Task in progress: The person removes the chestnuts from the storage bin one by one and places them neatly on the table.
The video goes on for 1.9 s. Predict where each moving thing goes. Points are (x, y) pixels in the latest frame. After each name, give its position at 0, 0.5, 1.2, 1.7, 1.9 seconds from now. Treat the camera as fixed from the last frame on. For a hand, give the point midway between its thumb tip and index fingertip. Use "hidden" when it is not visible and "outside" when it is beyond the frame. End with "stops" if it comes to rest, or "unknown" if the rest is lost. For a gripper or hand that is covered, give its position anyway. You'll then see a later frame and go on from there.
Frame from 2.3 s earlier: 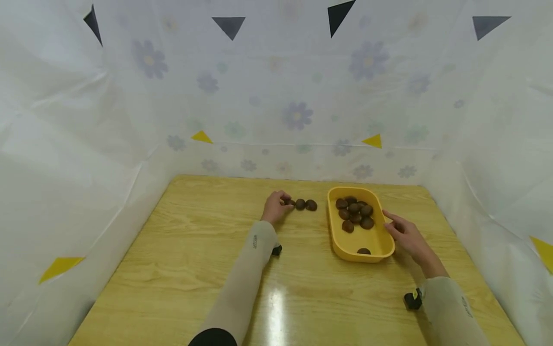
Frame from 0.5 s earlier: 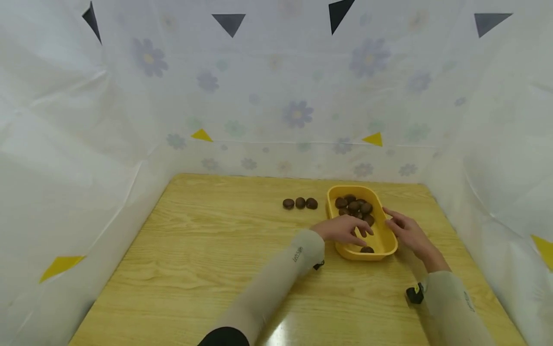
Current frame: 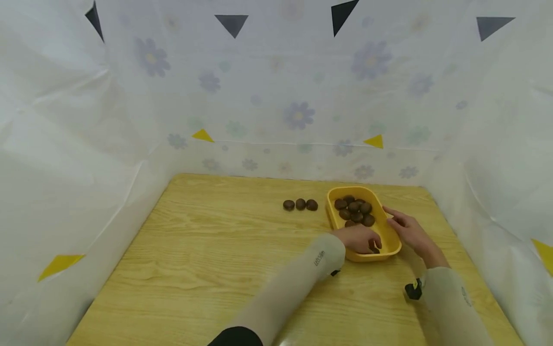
brown chestnut: (374, 249) (377, 248) (381, 244) (364, 220) (351, 211)
left hand: (381, 252) (379, 249) (386, 249) (371, 225) (358, 215)

